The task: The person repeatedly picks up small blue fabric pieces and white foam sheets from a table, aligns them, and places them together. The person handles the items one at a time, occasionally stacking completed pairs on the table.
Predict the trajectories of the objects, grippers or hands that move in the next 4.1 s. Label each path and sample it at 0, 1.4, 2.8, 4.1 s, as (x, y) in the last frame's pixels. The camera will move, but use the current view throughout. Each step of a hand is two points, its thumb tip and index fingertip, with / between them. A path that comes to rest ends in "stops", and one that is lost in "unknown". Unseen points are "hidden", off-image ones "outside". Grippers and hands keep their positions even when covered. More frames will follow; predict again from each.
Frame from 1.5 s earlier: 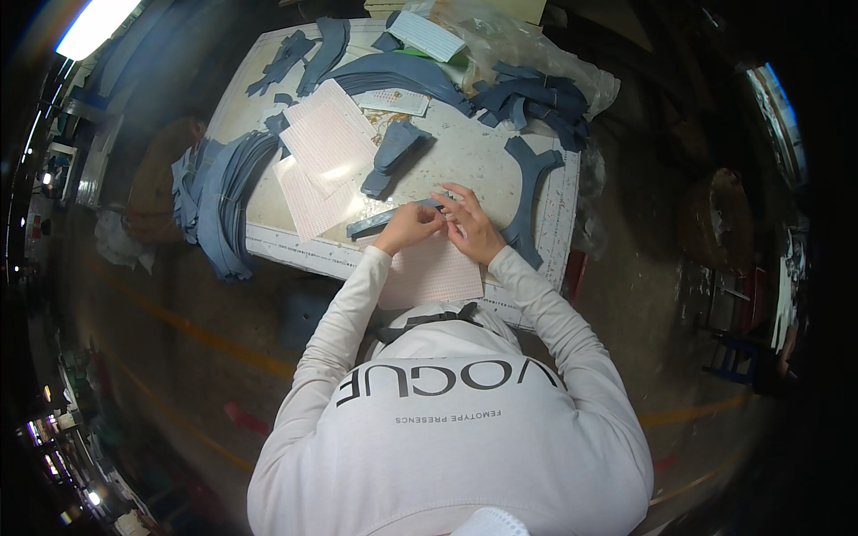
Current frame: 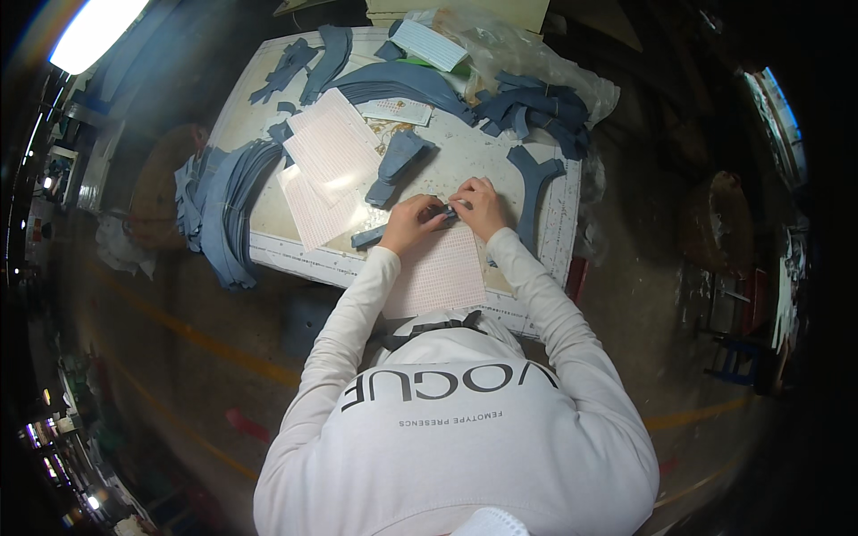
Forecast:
right hand: (456, 202)/(454, 196) (461, 208)/(455, 165) (458, 210)/(445, 164) (451, 190)/(443, 186)

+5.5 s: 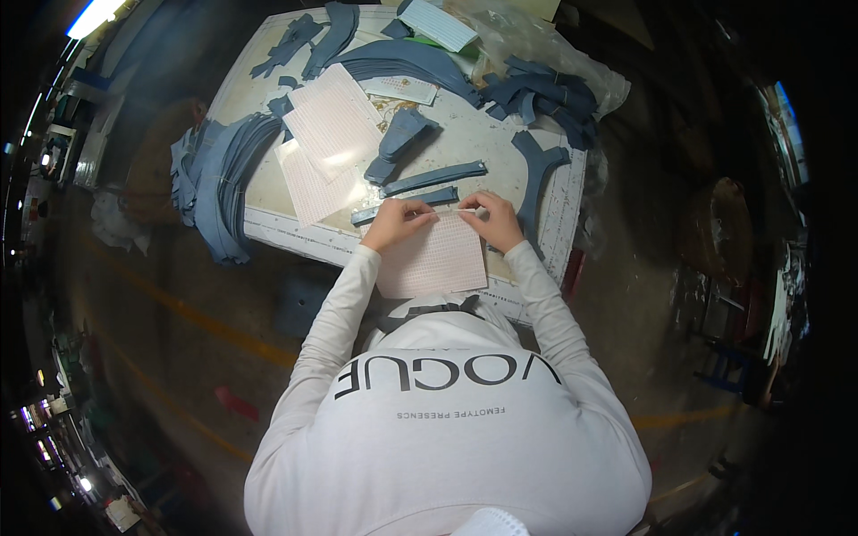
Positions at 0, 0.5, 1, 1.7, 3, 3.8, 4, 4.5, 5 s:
left hand: (431, 218)/(428, 215) (430, 217)/(430, 220) (431, 216)/(430, 220) (430, 217)/(432, 219) (431, 209)/(434, 202) (440, 204)/(439, 191) stops
right hand: (462, 215)/(466, 209) (455, 214)/(454, 208) (450, 214)/(442, 194) (447, 215)/(440, 183) (454, 197)/(454, 176) (455, 192)/(459, 188) (454, 198)/(458, 194) (456, 190)/(458, 186) (456, 191)/(449, 167)

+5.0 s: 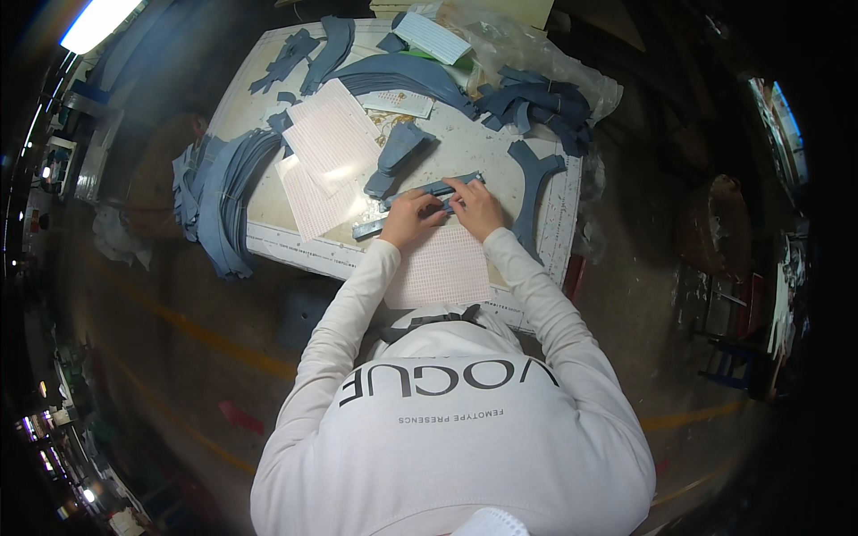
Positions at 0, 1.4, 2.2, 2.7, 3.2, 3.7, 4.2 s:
right hand: (455, 202)/(447, 179) (458, 201)/(458, 170) (460, 205)/(452, 169) (454, 205)/(441, 167) (454, 203)/(434, 172) (450, 207)/(424, 185) (453, 202)/(435, 177)

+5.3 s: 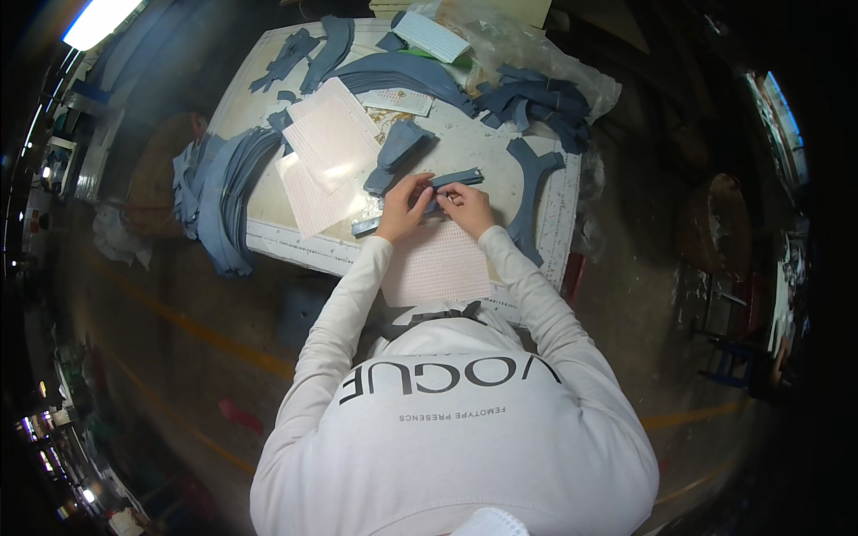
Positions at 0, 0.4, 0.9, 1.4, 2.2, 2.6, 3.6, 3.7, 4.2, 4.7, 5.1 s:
pink-white sticker sheet: (437, 263) (437, 263) (437, 263) (429, 265) (420, 268) (364, 168) (327, 157) stops
left hand: (433, 192)/(432, 174) (398, 188)/(397, 185) (416, 218)/(411, 209) (421, 230)/(418, 230) (419, 230)/(420, 232) (323, 170)/(320, 159) (441, 215)/(439, 207) (441, 214)/(438, 204) (438, 211)/(438, 198) (443, 212)/(438, 203) (436, 209)/(437, 200)
right hand: (440, 195)/(440, 190) (467, 165)/(464, 158) (457, 194)/(456, 187) (440, 228)/(438, 223) (434, 230)/(428, 212) (480, 195)/(479, 183) (449, 205)/(453, 202) (451, 202)/(454, 199) (452, 202)/(456, 201) (456, 203)/(455, 181) (458, 201)/(457, 171)

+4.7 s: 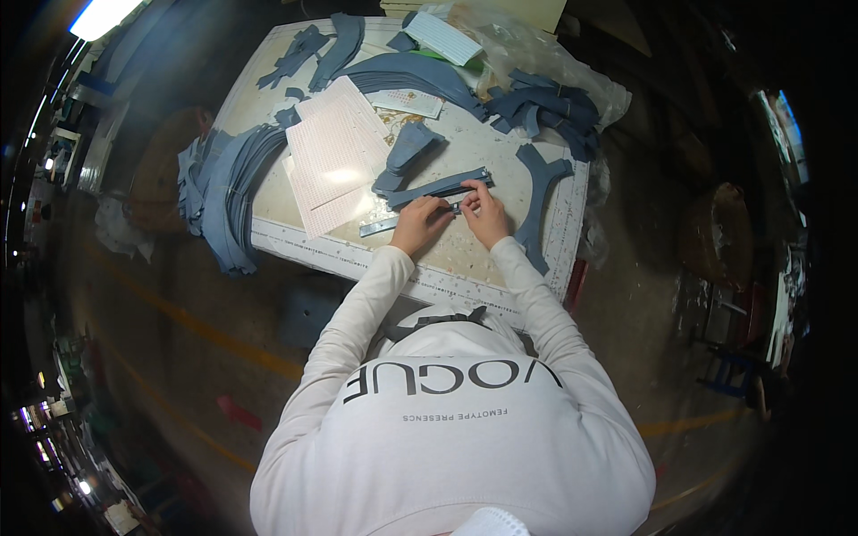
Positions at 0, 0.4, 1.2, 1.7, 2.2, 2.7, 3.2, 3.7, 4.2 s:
stack of narrow blue fabric strips: (410, 217) (411, 219) (412, 218) (412, 217) (443, 188) (445, 185) (443, 202) (434, 200) (436, 205)
left hand: (451, 216)/(445, 206) (444, 213)/(445, 203) (448, 220)/(450, 210) (441, 214)/(447, 193) (414, 194)/(423, 180) (449, 180)/(448, 169) (463, 209)/(460, 188) (456, 208)/(452, 185) (449, 205)/(443, 184)
right hand: (464, 207)/(463, 185) (466, 205)/(465, 175) (463, 203)/(463, 184) (453, 217)/(455, 206) (485, 181)/(475, 175) (473, 173)/(469, 166) (505, 167)/(495, 158) (478, 199)/(483, 171) (473, 209)/(472, 193)

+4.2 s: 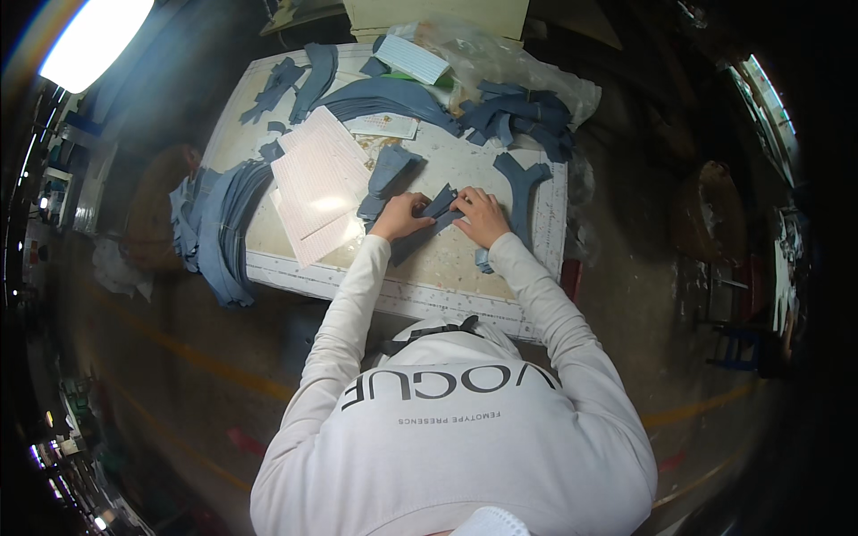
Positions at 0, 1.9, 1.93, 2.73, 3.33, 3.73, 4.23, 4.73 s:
stack of narrow blue fabric strips: (421, 224) (412, 236) (411, 237) (408, 234) (408, 238) (411, 217) (409, 230) (368, 251)
left hand: (433, 222)/(426, 202) (442, 240)/(433, 216) (442, 239)/(433, 216) (437, 241)/(434, 221) (438, 244)/(435, 224) (402, 210)/(411, 194) (400, 215)/(408, 211) (346, 226)/(370, 216)
right hand: (457, 223)/(455, 208) (442, 245)/(464, 198) (442, 246)/(464, 200) (414, 140)/(416, 138) (380, 133)/(382, 129) (443, 144)/(442, 139) (421, 251)/(399, 217) (432, 238)/(405, 233)

